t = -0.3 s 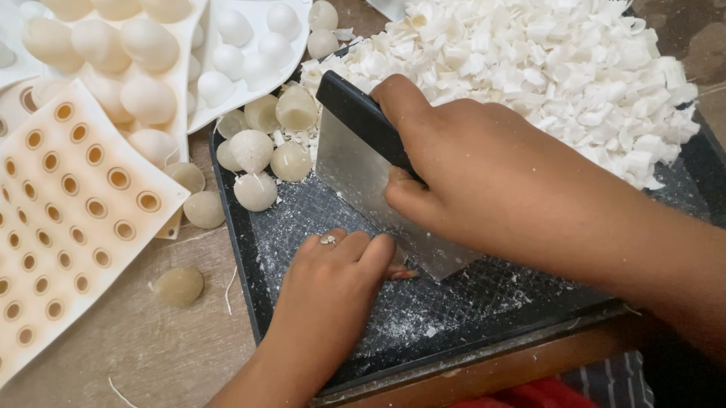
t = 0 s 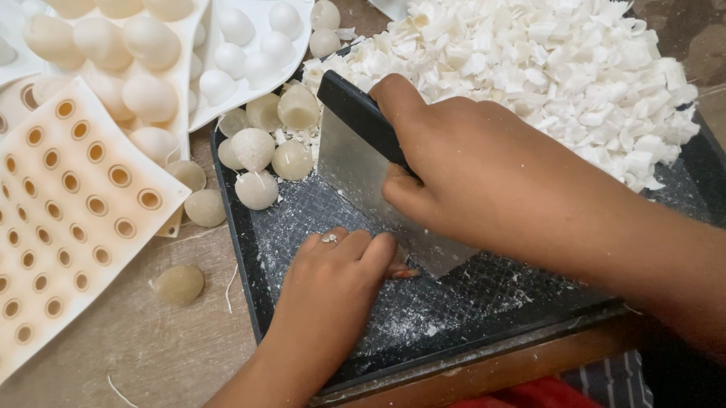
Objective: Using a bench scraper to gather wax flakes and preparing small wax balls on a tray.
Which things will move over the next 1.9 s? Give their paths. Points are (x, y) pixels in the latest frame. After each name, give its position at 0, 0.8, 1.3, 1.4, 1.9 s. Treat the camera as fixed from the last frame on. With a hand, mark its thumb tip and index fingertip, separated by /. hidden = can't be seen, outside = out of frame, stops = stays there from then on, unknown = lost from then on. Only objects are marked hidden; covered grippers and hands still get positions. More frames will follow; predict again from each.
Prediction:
metal bench scraper with black handle: (380, 181) (407, 176) stops
right hand: (407, 177)/(408, 124) (416, 166)/(422, 92) (415, 165)/(417, 92) (418, 164)/(420, 93) (420, 161)/(422, 92)

